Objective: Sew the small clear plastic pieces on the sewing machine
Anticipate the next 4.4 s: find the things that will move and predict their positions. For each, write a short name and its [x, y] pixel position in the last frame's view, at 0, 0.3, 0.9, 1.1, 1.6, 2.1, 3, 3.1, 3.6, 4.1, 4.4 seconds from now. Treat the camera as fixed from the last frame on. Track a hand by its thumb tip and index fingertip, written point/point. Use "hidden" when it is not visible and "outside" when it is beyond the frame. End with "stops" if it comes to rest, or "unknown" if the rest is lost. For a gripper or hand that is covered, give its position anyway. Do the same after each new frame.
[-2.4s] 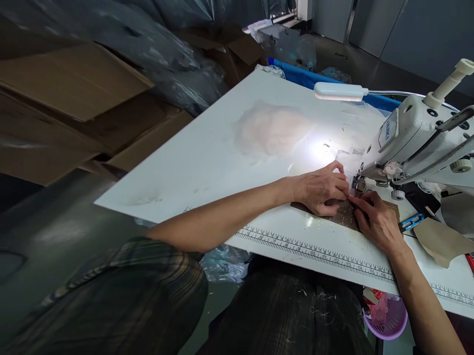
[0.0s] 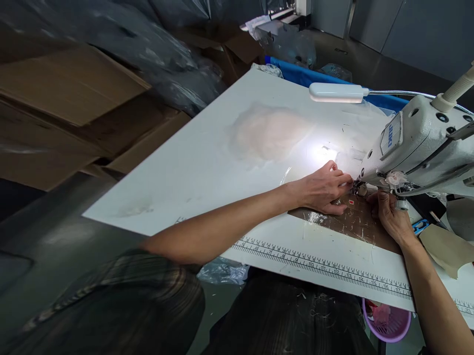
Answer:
small clear plastic piece: [351, 179] [351, 178] [348, 174] [340, 160] [284, 125] hidden hidden hidden hidden hidden hidden
small clear plastic piece: hidden hidden hidden hidden hidden [282, 137] [305, 176] [304, 179] [325, 204] [326, 208] [335, 209]
left hand: [346, 206]/[346, 190] [347, 206]/[349, 188] [345, 182]/[346, 165] [340, 170]/[348, 163] [296, 133]/[302, 125] [280, 143]/[279, 149] [299, 183]/[299, 181] [298, 178]/[296, 179] [317, 184]/[320, 184] [310, 167]/[312, 161] [336, 197]/[335, 196]
right hand: [378, 187]/[367, 204] [363, 203]/[367, 199] [372, 200]/[373, 198] [370, 202]/[369, 199] [366, 208]/[362, 199] unknown

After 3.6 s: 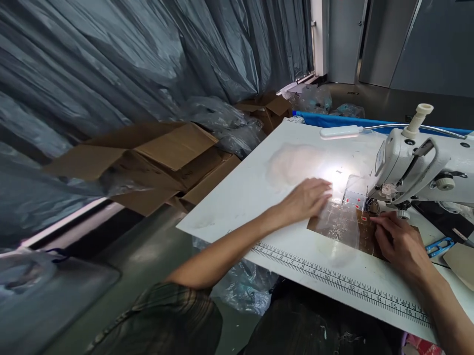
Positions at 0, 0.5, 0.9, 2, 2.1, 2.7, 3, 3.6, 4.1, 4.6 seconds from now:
small clear plastic piece: [339, 219] [340, 223] [347, 223] [351, 226] [351, 227] [346, 224] [347, 214] [354, 215] stops
left hand: [330, 201]/[334, 202] [325, 188]/[327, 183] [345, 211]/[345, 211] [351, 220]/[352, 222] [352, 219]/[352, 222] [352, 205]/[348, 207] [360, 194]/[363, 183] [354, 227]/[351, 228] [353, 224]/[351, 227] [352, 221]/[349, 226]
right hand: [375, 227]/[365, 218] [366, 236]/[351, 231] [371, 222]/[361, 213] [377, 217]/[371, 214] unknown

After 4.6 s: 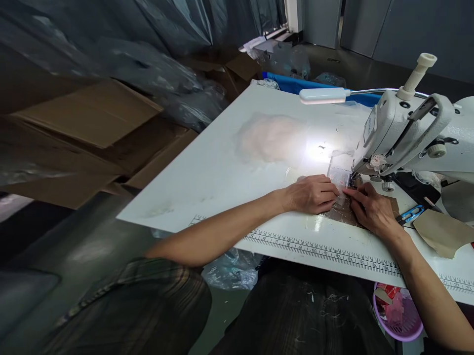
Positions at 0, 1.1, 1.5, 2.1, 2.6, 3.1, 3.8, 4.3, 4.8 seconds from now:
left hand: [335, 198]/[332, 202] [335, 200]/[332, 204] [334, 199]/[332, 203] [334, 198]/[333, 202] [334, 198]/[331, 203] [334, 200]/[332, 203] [337, 202]/[339, 189] stops
right hand: [353, 199]/[342, 189] [361, 198]/[349, 190] [359, 202]/[345, 193] [360, 200]/[346, 189] [352, 202]/[342, 189] [357, 202]/[343, 192] [350, 209]/[336, 202] stops

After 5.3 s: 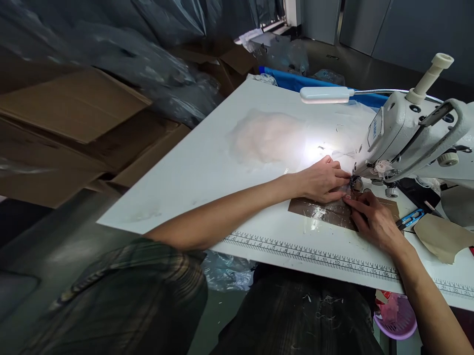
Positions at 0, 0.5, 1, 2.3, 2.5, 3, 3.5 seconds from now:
small clear plastic piece: [341, 187] [342, 186] [343, 185] [344, 186] [343, 182] [343, 180] [343, 178]
left hand: [345, 193]/[342, 188] [343, 193]/[348, 187] [345, 194]/[347, 189] [335, 208]/[339, 208] [334, 209]/[341, 208] [334, 207]/[342, 202] [336, 206]/[341, 195]
right hand: [353, 209]/[342, 199] [354, 209]/[342, 200] [354, 209]/[341, 201] [355, 207]/[343, 198] [354, 207]/[342, 198] [354, 203]/[345, 193] [354, 202]/[346, 190]

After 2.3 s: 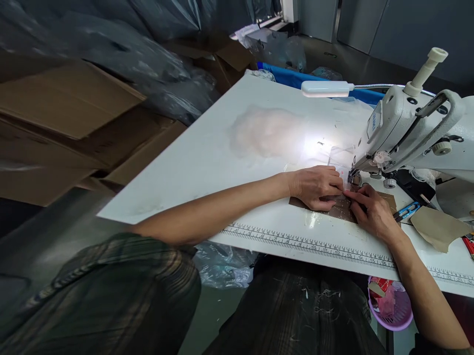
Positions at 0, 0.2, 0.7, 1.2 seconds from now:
left hand: [333, 202]/[337, 202] [333, 202]/[339, 201] [333, 201]/[341, 196] [335, 200]/[340, 190]

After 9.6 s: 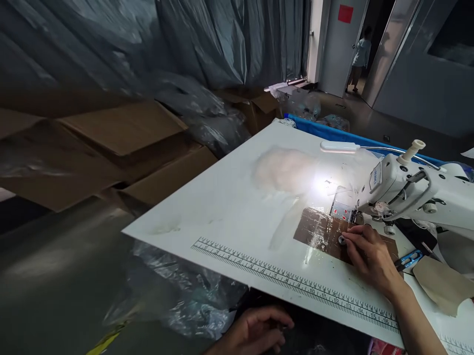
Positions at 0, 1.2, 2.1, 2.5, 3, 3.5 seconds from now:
metal bobbin case: hidden [329, 252] [330, 255] [331, 260] [329, 255] [334, 266]
bobbin with white thread: [342, 240] [345, 245] [342, 255] [340, 263] [342, 253] [346, 257]
left hand: [281, 333]/[292, 326] [332, 260]/[333, 238] [323, 246]/[335, 244] [323, 247]/[335, 249] [336, 265]/[334, 248] [340, 277]/[342, 259]
right hand: [348, 242]/[340, 237] [363, 266]/[356, 251] [340, 263]/[340, 249] [338, 271]/[335, 254] [337, 257]/[340, 243] [412, 261]/[400, 254]

